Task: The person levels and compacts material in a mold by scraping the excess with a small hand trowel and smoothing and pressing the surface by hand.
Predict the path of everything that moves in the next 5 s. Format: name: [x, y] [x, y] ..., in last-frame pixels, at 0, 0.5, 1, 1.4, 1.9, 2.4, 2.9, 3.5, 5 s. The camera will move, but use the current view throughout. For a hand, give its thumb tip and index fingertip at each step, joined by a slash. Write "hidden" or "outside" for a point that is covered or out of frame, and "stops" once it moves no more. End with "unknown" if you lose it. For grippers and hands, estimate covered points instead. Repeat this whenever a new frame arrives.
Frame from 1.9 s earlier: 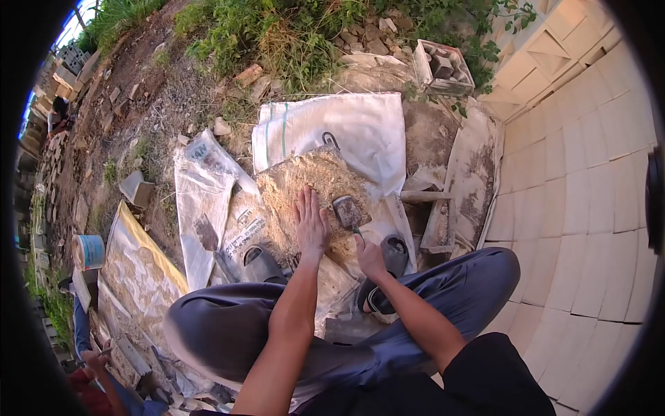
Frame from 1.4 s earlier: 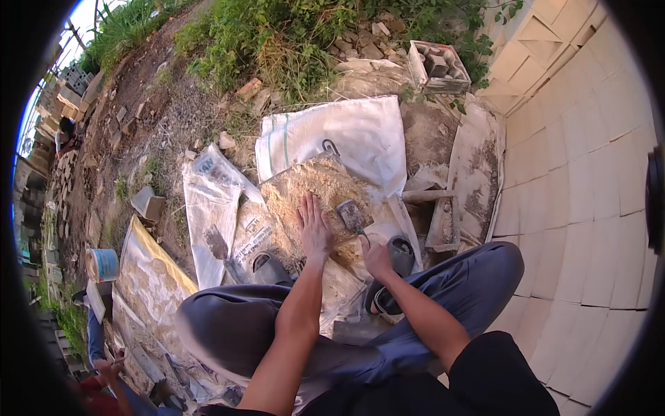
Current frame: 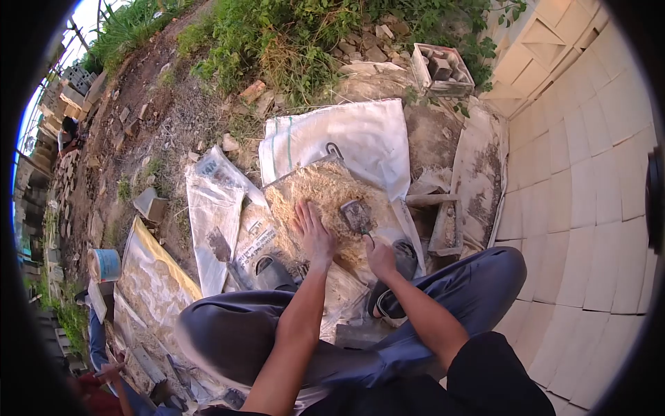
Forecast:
small hand trowel with green handle: [359, 223] [353, 225] [355, 213] [351, 221] [328, 212] [329, 217] [315, 226] [308, 247] [344, 209]
left hand: [319, 216]/[305, 203] [321, 215]/[309, 201] [318, 217]/[307, 202] [318, 217]/[307, 202] [305, 234]/[292, 221] [288, 233]/[282, 219] [282, 233]/[284, 230] stops
right hand: [367, 236]/[373, 251] [363, 240]/[370, 253] [363, 230]/[370, 242] [363, 236]/[368, 249] [339, 234]/[343, 240] [333, 241]/[338, 254] [322, 251]/[326, 263] [313, 263]/[321, 272] [346, 234]/[352, 252]

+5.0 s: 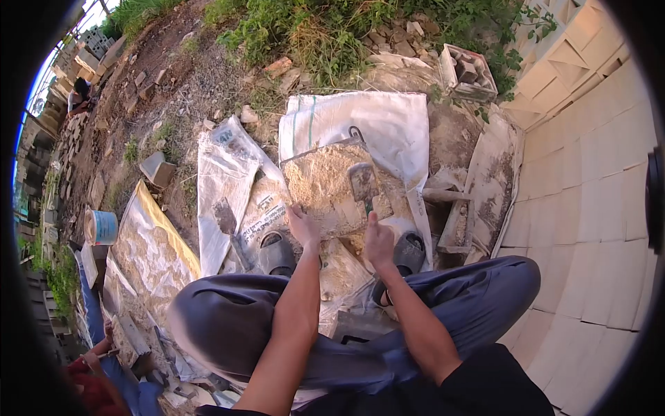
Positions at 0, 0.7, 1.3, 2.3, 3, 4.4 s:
small hand trowel with green handle: [365, 191] [371, 216] [349, 195] [344, 214] [321, 215] [322, 206]
right hand: [366, 216]/[366, 237] [380, 228]/[384, 247] [355, 224]/[355, 241] [347, 237]/[353, 241] [325, 243]/[331, 245] [323, 241]/[330, 244]

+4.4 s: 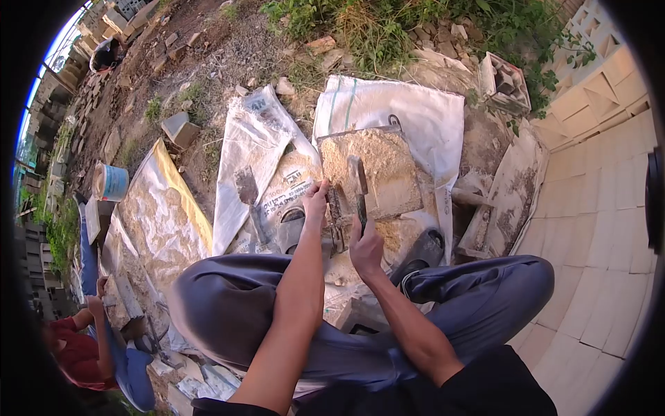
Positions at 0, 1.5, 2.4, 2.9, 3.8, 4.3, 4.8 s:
small hand trowel with green handle: [359, 187] [379, 174] [348, 210] [349, 207] [349, 202] [368, 196] [354, 196]
left hand: [325, 182]/[328, 184] [326, 204]/[316, 194] [328, 186]/[323, 186] stops
right hand: [356, 223]/[361, 228] [379, 197]/[377, 210] [351, 226]/[356, 230] [351, 225]/[354, 234] [352, 223]/[355, 233] [369, 218]/[365, 231] [359, 219]/[360, 230]

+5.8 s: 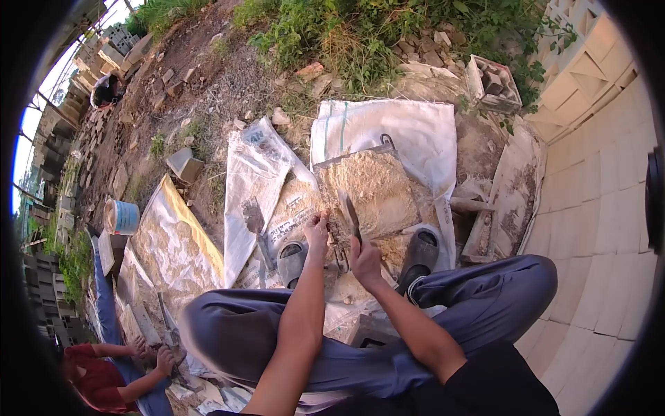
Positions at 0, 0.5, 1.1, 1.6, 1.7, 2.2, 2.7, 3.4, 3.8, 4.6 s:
small hand trowel with green handle: [352, 217] [348, 230] [347, 219] [351, 214] [349, 204] [395, 183] [411, 180] [370, 198] [348, 218] [349, 227]
left hand: [325, 211]/[326, 216] [327, 210]/[327, 214] [326, 211]/[327, 214] [327, 210]/[327, 213] [326, 211]/[327, 214] [370, 187]/[360, 176] [383, 178]/[381, 175] [343, 209]/[337, 198] [328, 213]/[326, 199] unknown
right hand: [352, 239]/[356, 244] [351, 248]/[354, 256] [352, 242]/[356, 250] [352, 237]/[356, 247] [351, 235]/[353, 242] [397, 205]/[393, 220] [412, 200]/[406, 216] [372, 222]/[374, 235] [355, 239]/[359, 246] [354, 244]/[361, 252]

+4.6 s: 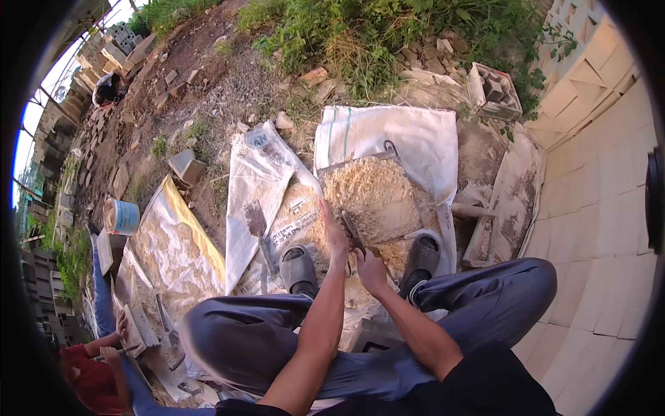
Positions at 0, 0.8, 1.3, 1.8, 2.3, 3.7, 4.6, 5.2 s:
small hand trowel with green handle: [352, 231] [385, 187] [353, 213] [358, 209] [351, 214] [351, 228] [352, 229] [394, 193]
right hand: [358, 248]/[364, 256] [385, 212]/[381, 229] [356, 237]/[360, 246] [360, 236]/[361, 246] [352, 243]/[357, 247] [359, 246]/[361, 256] [357, 246]/[362, 254] [390, 215]/[390, 232]

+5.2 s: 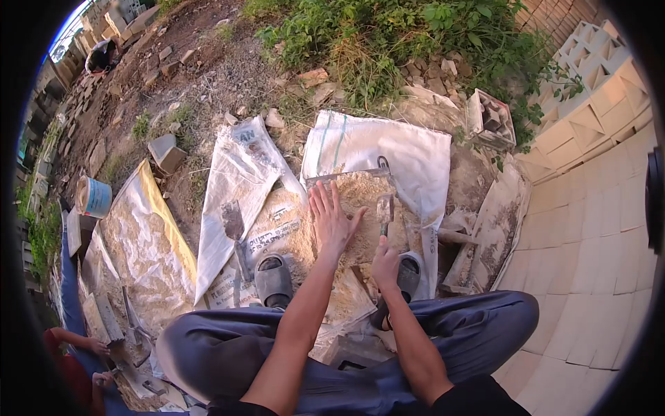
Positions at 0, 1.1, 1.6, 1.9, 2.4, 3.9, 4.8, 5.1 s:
small hand trowel with green handle: [386, 214] [331, 206] [325, 205] [324, 210] [327, 205] [326, 210] [332, 212] [330, 218]
left hand: [362, 207]/[331, 182] [311, 192]/[309, 178] [303, 194]/[302, 179] [303, 193]/[303, 178] [305, 195]/[307, 178] [305, 193]/[305, 177] stops
right hand: [380, 237]/[377, 253] [334, 229]/[338, 240] [329, 225]/[334, 236] [330, 225]/[333, 236] [330, 223]/[334, 237] [331, 228]/[336, 242] [334, 229]/[339, 245] [337, 232]/[340, 244]

